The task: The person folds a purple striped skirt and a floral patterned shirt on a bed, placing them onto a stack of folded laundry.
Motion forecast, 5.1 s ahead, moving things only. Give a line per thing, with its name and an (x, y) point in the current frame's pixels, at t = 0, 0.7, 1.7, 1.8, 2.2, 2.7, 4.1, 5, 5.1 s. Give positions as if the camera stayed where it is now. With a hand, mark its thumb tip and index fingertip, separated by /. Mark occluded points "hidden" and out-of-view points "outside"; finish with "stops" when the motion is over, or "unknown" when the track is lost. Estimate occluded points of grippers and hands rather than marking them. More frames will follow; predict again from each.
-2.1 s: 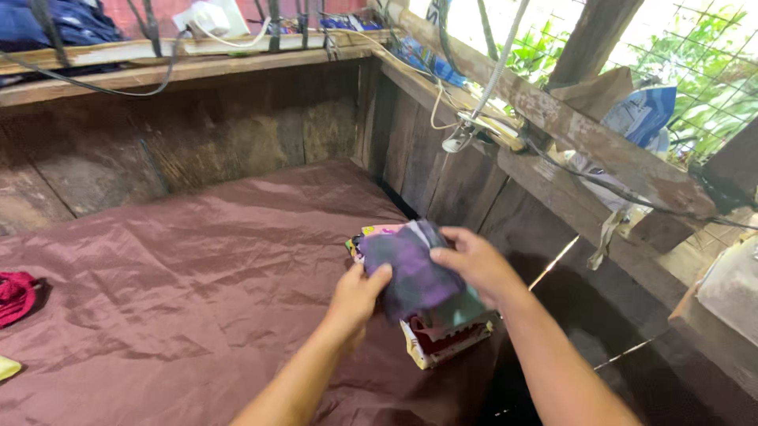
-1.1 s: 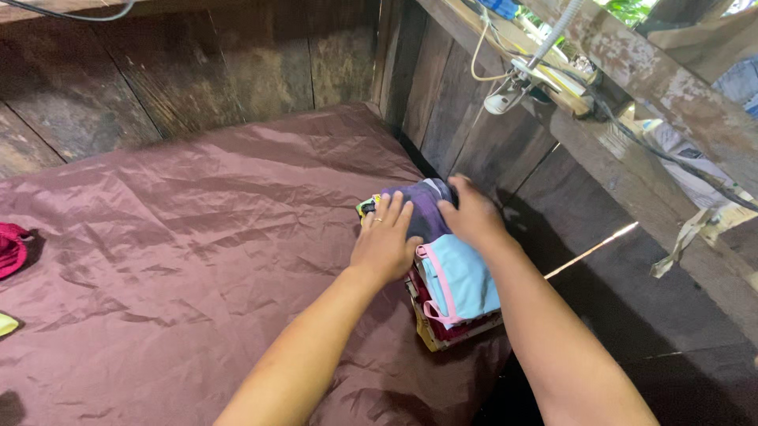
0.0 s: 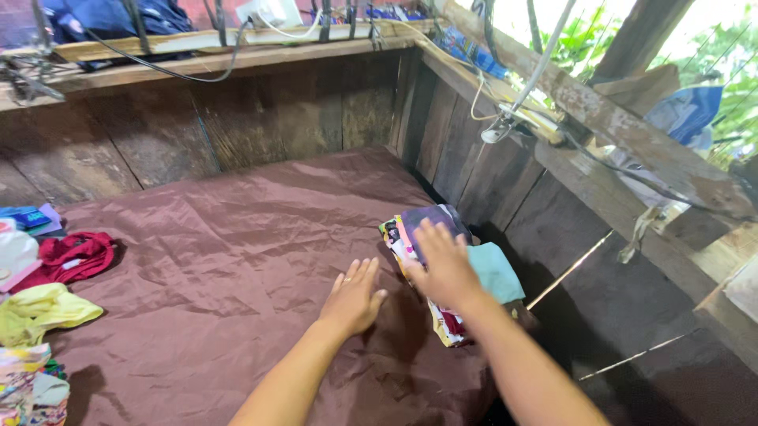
small yellow garment: (45, 311) (45, 311) (126, 265) (140, 266) (139, 272) stops
pink floral patterned shirt: (24, 381) (24, 381) (24, 381) (24, 381) (38, 367) (55, 334) (285, 290) (202, 330) (223, 327)
left hand: (382, 294)/(373, 259) (250, 357)/(235, 327) (196, 285)/(189, 277) (216, 290)/(204, 266) (77, 340)/(61, 327) (110, 225)/(132, 223) (233, 320)/(230, 301) (111, 257)/(115, 245) (170, 267)/(145, 248)
right hand: (407, 263)/(418, 228) (293, 348)/(303, 312) (304, 350)/(314, 312) (302, 350)/(312, 313) (297, 351)/(306, 313) (296, 349)/(306, 309) (378, 311)/(393, 275) (440, 263)/(414, 246) (422, 267)/(400, 250)

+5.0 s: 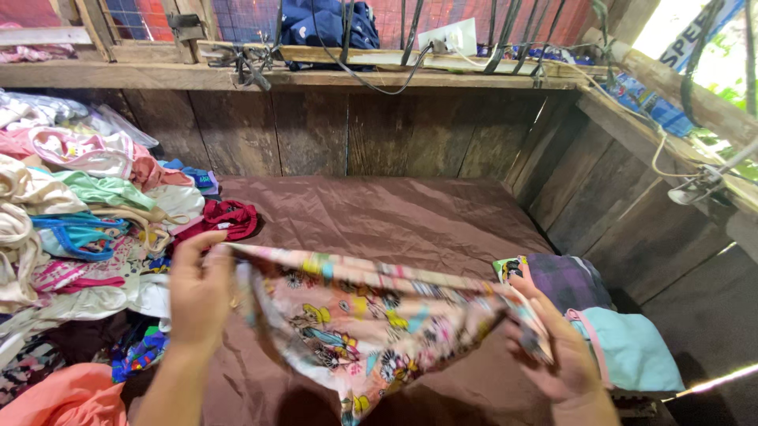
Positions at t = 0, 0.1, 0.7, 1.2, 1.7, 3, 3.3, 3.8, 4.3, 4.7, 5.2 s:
pink floral patterned shirt: (373, 331) (371, 330) (378, 345) (376, 308) (389, 226) (373, 307) (377, 308) (376, 311) (386, 216) (376, 307) (374, 322)
left hand: (223, 253)/(225, 242) (269, 269)/(250, 248) (340, 343)/(332, 342) (312, 238)/(307, 236) (266, 184)/(264, 186) (300, 354)/(280, 345) (281, 334)/(280, 336) (269, 355)/(267, 357) (277, 196)/(270, 191) (283, 351)/(281, 346) (281, 390)/(279, 385)
right hand: (543, 301)/(513, 280) (518, 303)/(489, 282) (447, 324)/(454, 303) (471, 252)/(470, 256) (522, 214)/(516, 202) (439, 385)/(452, 352) (471, 371)/(465, 358) (482, 366)/(470, 361) (493, 222)/(499, 209) (477, 378)/(475, 375) (484, 400)/(479, 403)

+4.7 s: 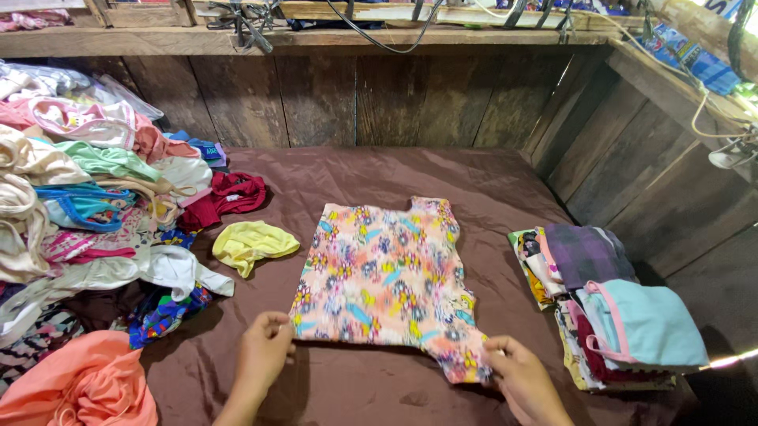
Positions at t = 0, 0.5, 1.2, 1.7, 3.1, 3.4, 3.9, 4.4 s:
pink floral patterned shirt: (385, 280) (382, 295) stops
left hand: (291, 324)/(289, 319) (290, 362)/(288, 357) (371, 318)/(363, 286) (353, 325)/(324, 288) (358, 324)/(328, 285) (344, 330)/(319, 291) (343, 302)/(329, 275) (319, 267)/(302, 240)
right hand: (488, 351)/(485, 348) (494, 372)/(488, 375) (429, 310)/(428, 289) (460, 321)/(474, 297) (362, 328)/(374, 293) (395, 321)/(413, 284) (412, 317)/(431, 280) (412, 317)/(431, 281)

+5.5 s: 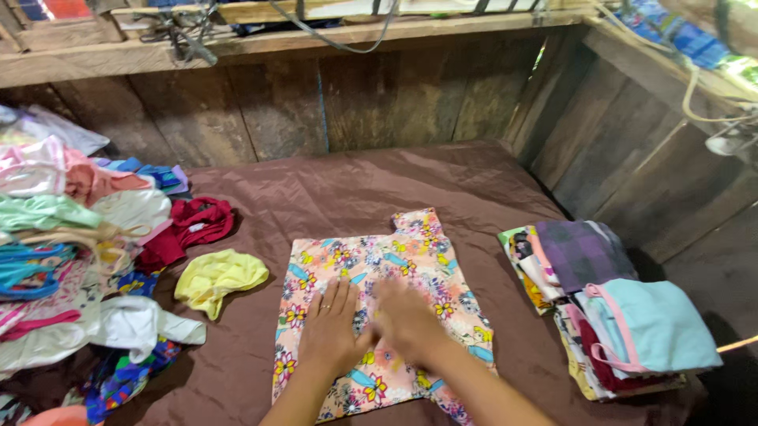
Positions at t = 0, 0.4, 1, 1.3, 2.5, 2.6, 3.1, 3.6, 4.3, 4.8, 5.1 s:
left hand: (376, 325)/(353, 285) (374, 323)/(349, 284) (383, 349)/(366, 307) (382, 359)/(360, 313) (368, 360)/(339, 317) (366, 361)/(339, 315) (368, 361)/(339, 318) (368, 363)/(339, 318) (323, 383)/(292, 339) outside/(440, 404) (452, 370)/(454, 363)
right hand: (384, 313)/(387, 279) (447, 310)/(454, 278) (440, 342)/(438, 309) (473, 347)/(478, 311) (386, 367)/(390, 332) (392, 363)/(401, 319) (462, 343)/(479, 307) (369, 368)/(377, 330) (441, 364)/(454, 323) outside/(493, 405) (499, 368)/(492, 356)

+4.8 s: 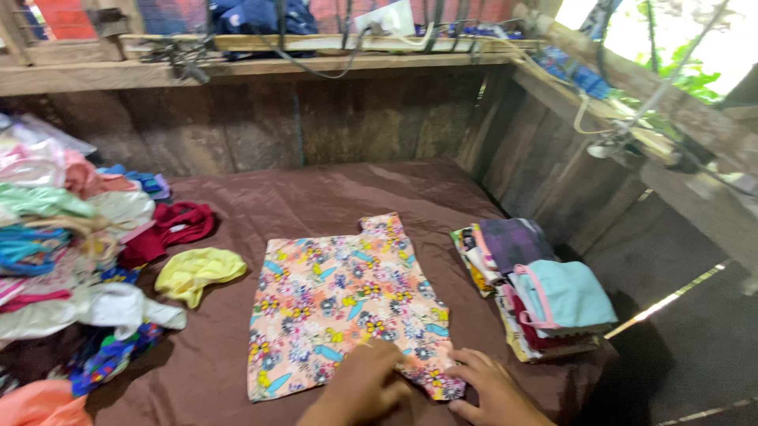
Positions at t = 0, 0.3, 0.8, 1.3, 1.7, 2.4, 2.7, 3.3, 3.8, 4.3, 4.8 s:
left hand: (403, 390)/(400, 364) (412, 340)/(414, 336) (423, 359)/(424, 340) (418, 354)/(419, 338) (413, 339)/(400, 332) (347, 379)/(342, 345) (283, 384)/(288, 369) (276, 355)/(275, 351) (276, 328)/(272, 322) (304, 323)/(298, 307) (283, 327)/(272, 323)
right hand: (457, 407)/(447, 370) (452, 339)/(448, 331) (436, 310)/(432, 306) (437, 309)/(432, 308) (436, 304)/(432, 304) (445, 329)/(437, 313) (452, 338)/(440, 324) (458, 303)/(449, 298) (439, 282)/(430, 276) (434, 293)/(427, 274) (430, 300)/(436, 295)

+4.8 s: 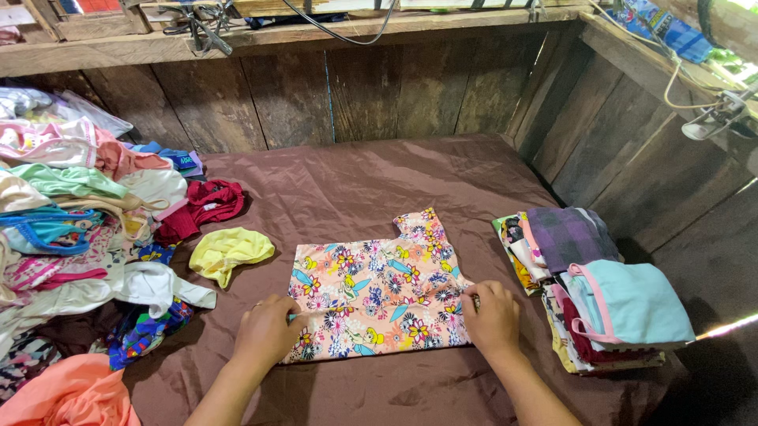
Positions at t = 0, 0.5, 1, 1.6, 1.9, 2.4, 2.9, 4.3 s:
left hand: (306, 319)/(295, 313) (311, 325)/(288, 293) (300, 343)/(279, 310) (303, 343)/(285, 309) (376, 365)/(370, 318) (331, 362)/(309, 318) (368, 353)/(351, 309) (346, 352)/(339, 312)
right hand: (463, 297)/(470, 291) (475, 314)/(490, 294) (492, 318)/(493, 308) (484, 327)/(488, 311) (402, 353)/(404, 323) (467, 345)/(480, 309) (437, 352)/(448, 310) (387, 346)/(386, 312)

